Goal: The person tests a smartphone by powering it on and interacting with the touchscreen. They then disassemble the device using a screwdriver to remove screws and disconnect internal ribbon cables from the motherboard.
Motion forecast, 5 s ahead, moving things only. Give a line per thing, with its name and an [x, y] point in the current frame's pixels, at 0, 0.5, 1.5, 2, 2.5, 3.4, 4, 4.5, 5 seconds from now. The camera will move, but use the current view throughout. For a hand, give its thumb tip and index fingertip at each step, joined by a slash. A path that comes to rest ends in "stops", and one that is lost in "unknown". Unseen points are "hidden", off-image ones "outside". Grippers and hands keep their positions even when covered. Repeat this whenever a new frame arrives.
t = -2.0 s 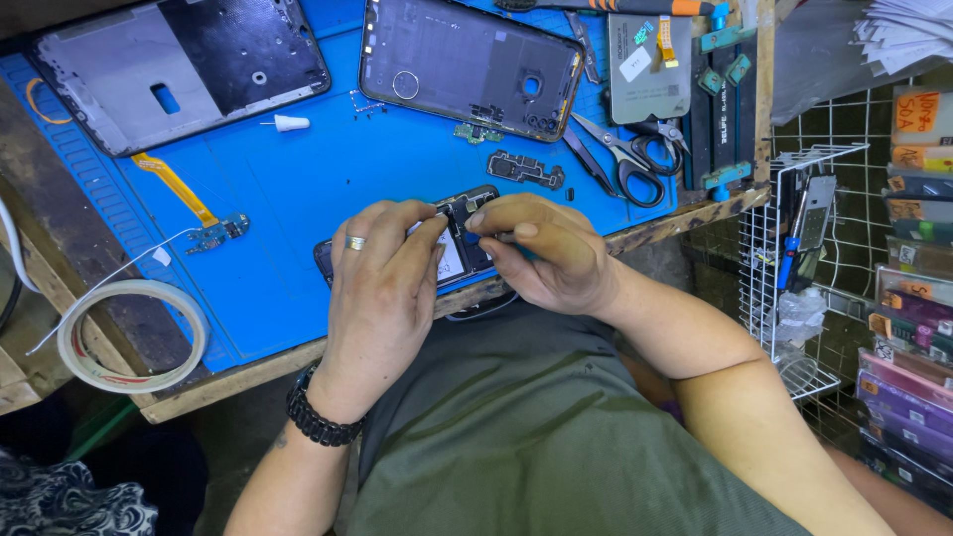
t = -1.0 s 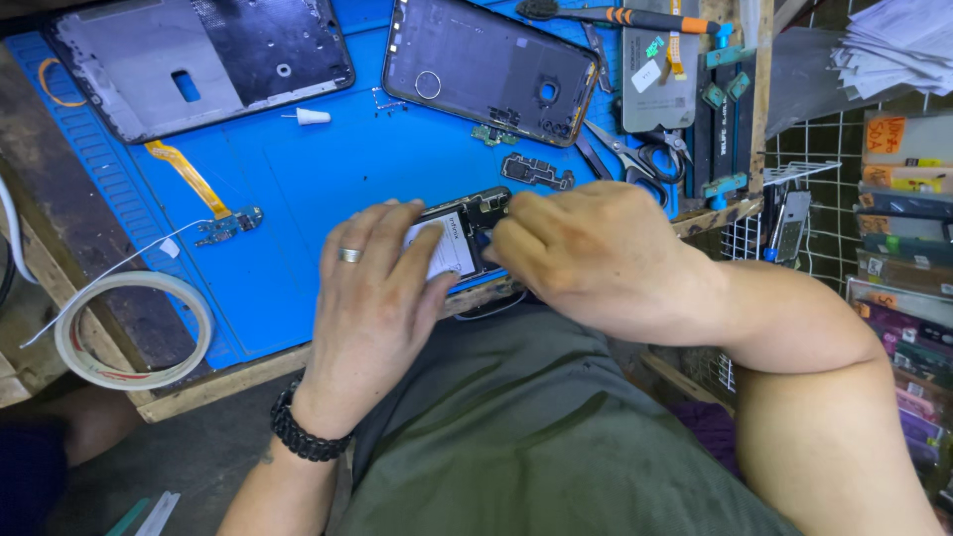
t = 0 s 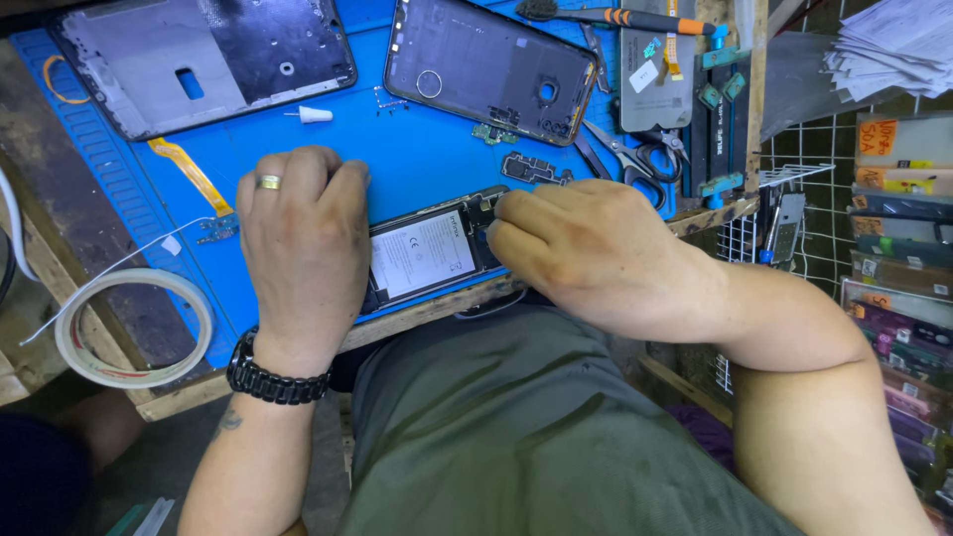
silver precision screwdriver: hidden [524, 213] [535, 212] [565, 206] [542, 214] [528, 217] [540, 198] [555, 195] [571, 193]
left hand: [351, 187]/[354, 185] [356, 202]/[361, 189] [366, 183]/[361, 189] [363, 188]/[357, 197] [369, 188]/[365, 182] [367, 197]/[375, 187] [368, 196]/[378, 179] [370, 202]/[379, 180] [352, 197]/[363, 176]
right hand: [522, 262]/[519, 246] [530, 222]/[547, 203] [538, 221]/[560, 201] [555, 217]/[606, 191] [522, 228]/[565, 195] [519, 226]/[558, 200] [521, 218]/[570, 149] [533, 217]/[600, 153] [550, 213]/[616, 148]

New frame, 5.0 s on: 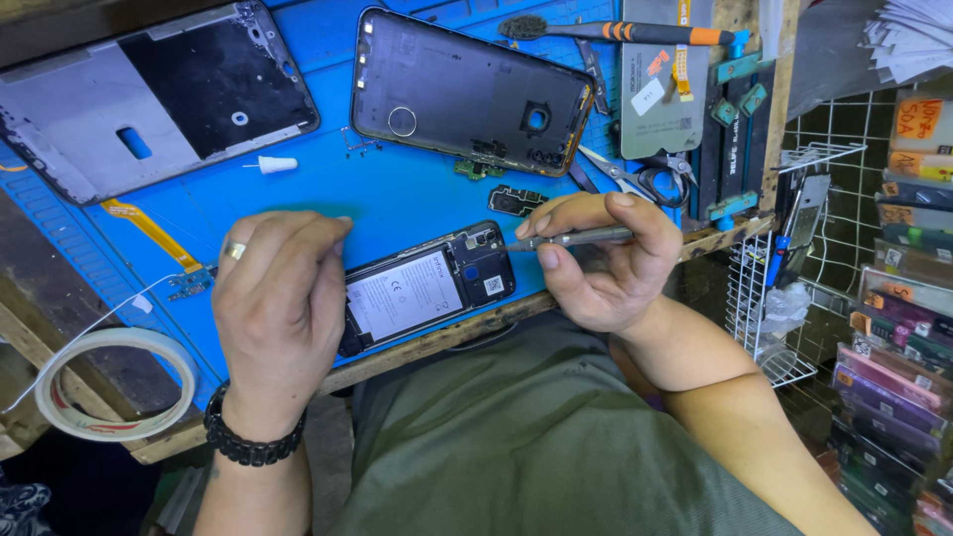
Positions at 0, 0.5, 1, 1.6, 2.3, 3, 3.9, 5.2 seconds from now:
black smartphone with exposed battery: [415, 290] [410, 288] [401, 288] [393, 278] [381, 313] [376, 295] stops
silver precision screwdriver: [569, 238] [529, 275] [497, 304] [522, 214] hidden hidden hidden [544, 256]
left hand: [331, 243]/[341, 224] [270, 325]/[268, 308] [306, 351]/[292, 324] [215, 244]/[176, 269] [289, 354]/[250, 372] [332, 307]/[320, 299] [347, 311]/[335, 303] [355, 308]/[341, 302]
right hand: [546, 251]/[618, 199] [522, 296]/[511, 254] [503, 295]/[484, 250] [483, 210]/[490, 196] [484, 314]/[496, 294] [516, 260]/[500, 238] [449, 254]/[443, 238] [535, 263]/[550, 196]

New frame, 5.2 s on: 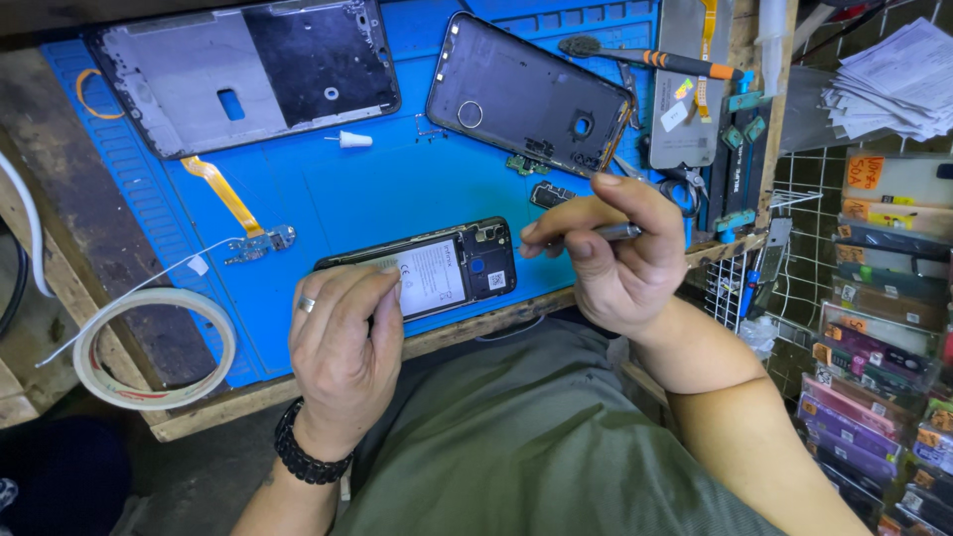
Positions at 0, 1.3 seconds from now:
silver precision screwdriver: [593, 235] [556, 236]
right hand: [581, 243]/[607, 179] [539, 249]/[568, 200]

